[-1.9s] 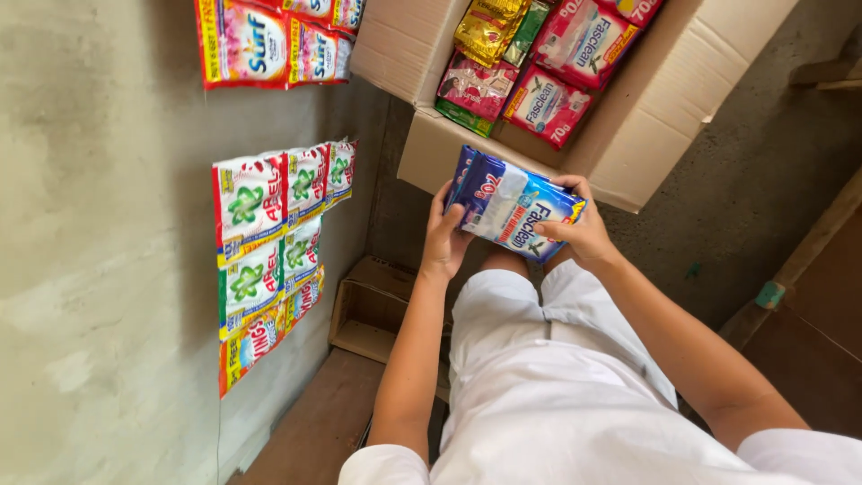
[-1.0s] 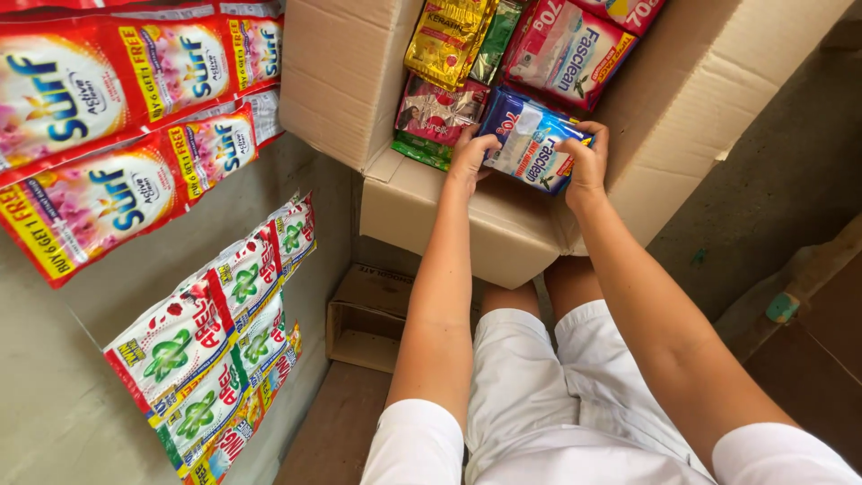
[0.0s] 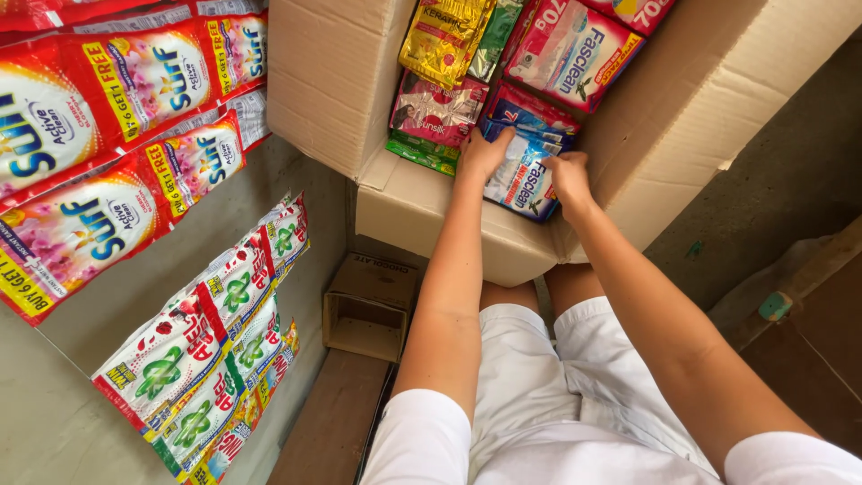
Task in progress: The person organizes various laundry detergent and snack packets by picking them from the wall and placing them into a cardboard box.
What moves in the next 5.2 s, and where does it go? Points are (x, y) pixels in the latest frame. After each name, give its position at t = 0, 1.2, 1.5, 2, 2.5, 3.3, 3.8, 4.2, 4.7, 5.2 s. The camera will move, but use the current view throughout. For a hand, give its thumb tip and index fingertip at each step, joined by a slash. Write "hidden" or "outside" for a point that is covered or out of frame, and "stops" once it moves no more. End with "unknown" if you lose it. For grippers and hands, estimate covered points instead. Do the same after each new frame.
blue Fasclean detergent packets: (525, 171) (491, 223) stops
orange Wings detergent sachet strip: (246, 415) (246, 415) (246, 415) (246, 415) (246, 415) (246, 415) (200, 444) (200, 436) outside outside
left hand: (513, 132)/(480, 131) (439, 244)/(435, 228) (412, 342)/(408, 327) (406, 409)/(408, 400) (436, 435)/(435, 416) outside outside outside outside outside
right hand: (548, 158)/(563, 153) (604, 266)/(604, 251) (625, 321)/(622, 312) (647, 334)/(642, 323) (637, 319)/(636, 307) (500, 349)/(504, 337) (502, 374)/(505, 362) (490, 378)/(492, 365) (455, 389)/(457, 374) outside

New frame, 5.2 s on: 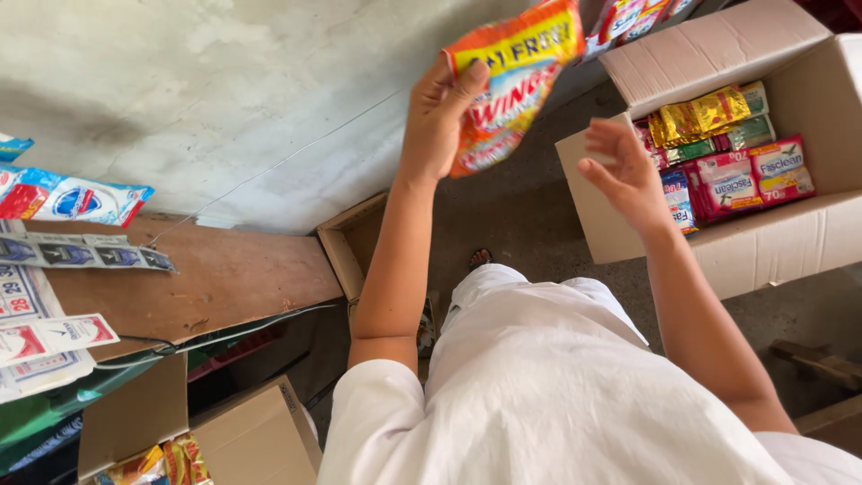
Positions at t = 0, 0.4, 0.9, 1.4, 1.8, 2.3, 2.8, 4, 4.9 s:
orange Wings detergent sachet strip: (509, 86) (585, 152) (661, 175) (622, 174) (620, 175) (648, 160) (637, 179) (702, 227) (725, 225)
left hand: (472, 75)/(490, 64) (544, 106)/(562, 95) (572, 178)/(559, 127) (577, 155)/(594, 151) (611, 155)/(626, 153) (639, 126)/(655, 134) (614, 103)/(626, 102) (666, 256)/(717, 240) (686, 221)/(686, 225)
right hand: (583, 165)/(593, 132) (617, 170)/(616, 134) (720, 146)/(695, 136) (678, 176)/(666, 164) (654, 196)/(677, 183) (665, 241)/(662, 216) (675, 273)/(684, 246) (773, 253)/(705, 220) (726, 269)/(712, 239)

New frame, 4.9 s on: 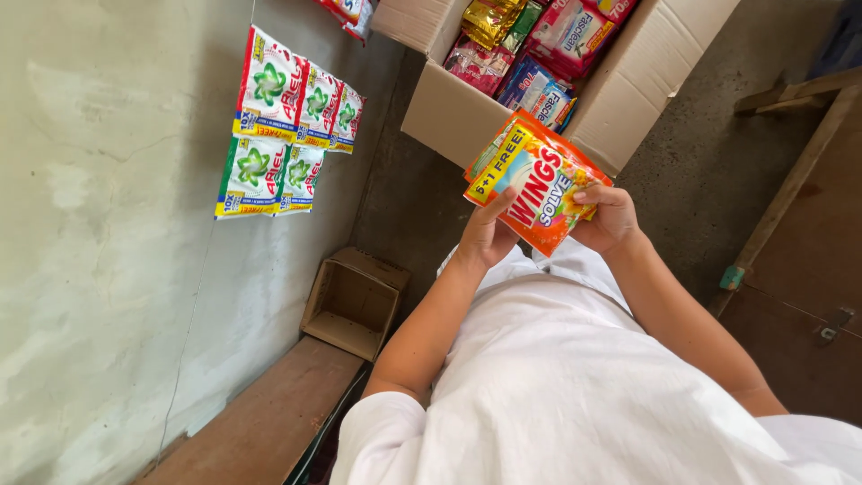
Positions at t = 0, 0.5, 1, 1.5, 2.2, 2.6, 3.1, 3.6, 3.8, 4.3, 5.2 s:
orange Wings detergent sachet strip: (536, 182) (586, 90) outside outside outside stops
green and white Ariel detergent sachet strip: (267, 178) (267, 178) (267, 178) (267, 178) (267, 178) (267, 178) (267, 178) (267, 178) (268, 187) (266, 218) (229, 287)
left hand: (509, 189)/(523, 170) (560, 114)/(553, 106) (585, 16)/(584, 13) outside (590, 19)/(584, 25) (522, 92)/(523, 95) (405, 201)/(407, 197) (272, 224)/(256, 222) (267, 218)/(260, 220) (226, 240)/(231, 223) (164, 320)/(170, 303)
right hand: (580, 196)/(553, 167) (602, 122)/(592, 116) (605, 172)/(595, 173) (605, 169)/(595, 176) (601, 161)/(592, 167) (582, 182)/(575, 188) (552, 215)/(548, 216) (513, 215)/(511, 215) (504, 215)/(503, 215) (488, 219)/(488, 218) (426, 218)/(424, 213)

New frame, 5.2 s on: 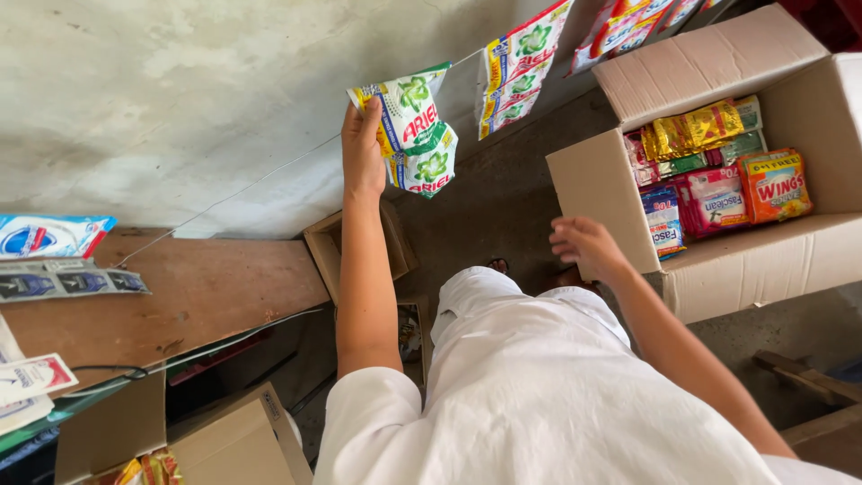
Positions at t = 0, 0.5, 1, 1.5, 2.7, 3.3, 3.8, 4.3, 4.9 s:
green and white Ariel detergent sachet strip: (409, 128) (442, 118) (591, 220) (707, 232) (678, 251) (650, 222) (658, 199) (637, 185) (635, 233)
left hand: (372, 98)/(381, 93) (386, 121)/(402, 88) (546, 159)/(565, 156) (566, 200)/(581, 151) (578, 185)/(626, 184) (637, 145)/(661, 150) (680, 109)/(710, 121) (624, 49)/(653, 52) (612, 179)/(628, 178)
right hand: (561, 225)/(554, 222) (535, 146)/(514, 110) (614, 248)/(616, 194) (788, 237)/(750, 202) (768, 288)/(729, 246) (671, 310)/(658, 275) (617, 313)/(615, 278) (644, 338)/(648, 295) (741, 291)/(715, 270)

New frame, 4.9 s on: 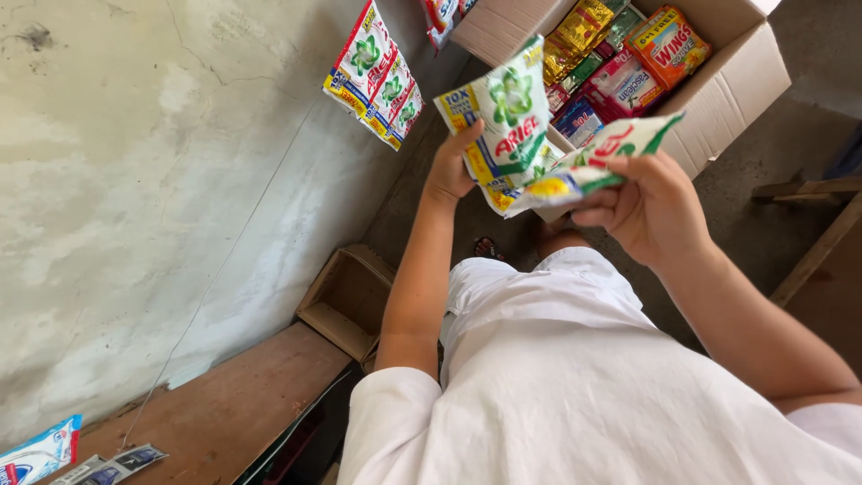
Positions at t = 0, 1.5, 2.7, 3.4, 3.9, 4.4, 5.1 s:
green and white Ariel detergent sachet strip: (532, 155) (493, 122) (589, 147) (757, 68) (744, 39) (691, 66) (689, 20)
left hand: (479, 125)/(495, 112) (373, 64)/(404, 32) (523, 40)/(558, 36) (687, 32)/(724, 49) (648, 4)/(701, 21) outside outside
right hand: (623, 162)/(595, 155) (586, 195)/(560, 182) (648, 247)/(636, 226) unknown

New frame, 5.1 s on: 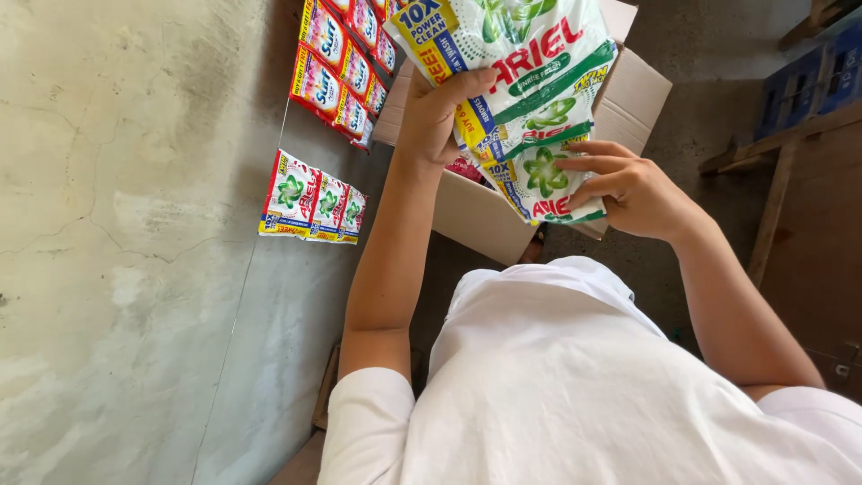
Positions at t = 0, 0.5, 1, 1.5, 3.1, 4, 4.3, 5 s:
green and white Ariel detergent sachet strip: (525, 108) (538, 104) (550, 116) (505, 114) (565, 113) (583, 167) (578, 170) (578, 193)
left hand: (484, 78)/(482, 54) (515, 115)/(520, 68) (535, 126)/(536, 54) (451, 31)/(443, 22) (546, 158)/(550, 124) (534, 149)/(551, 137) (534, 149)/(547, 137) (535, 170)/(550, 167)
right hand: (594, 203)/(570, 208) (577, 138)/(576, 97) (567, 173)/(551, 133) (550, 202)/(536, 183) (612, 13)/(597, 5) (639, 147)/(633, 125) (640, 141)/(643, 150) (615, 170)/(622, 149)

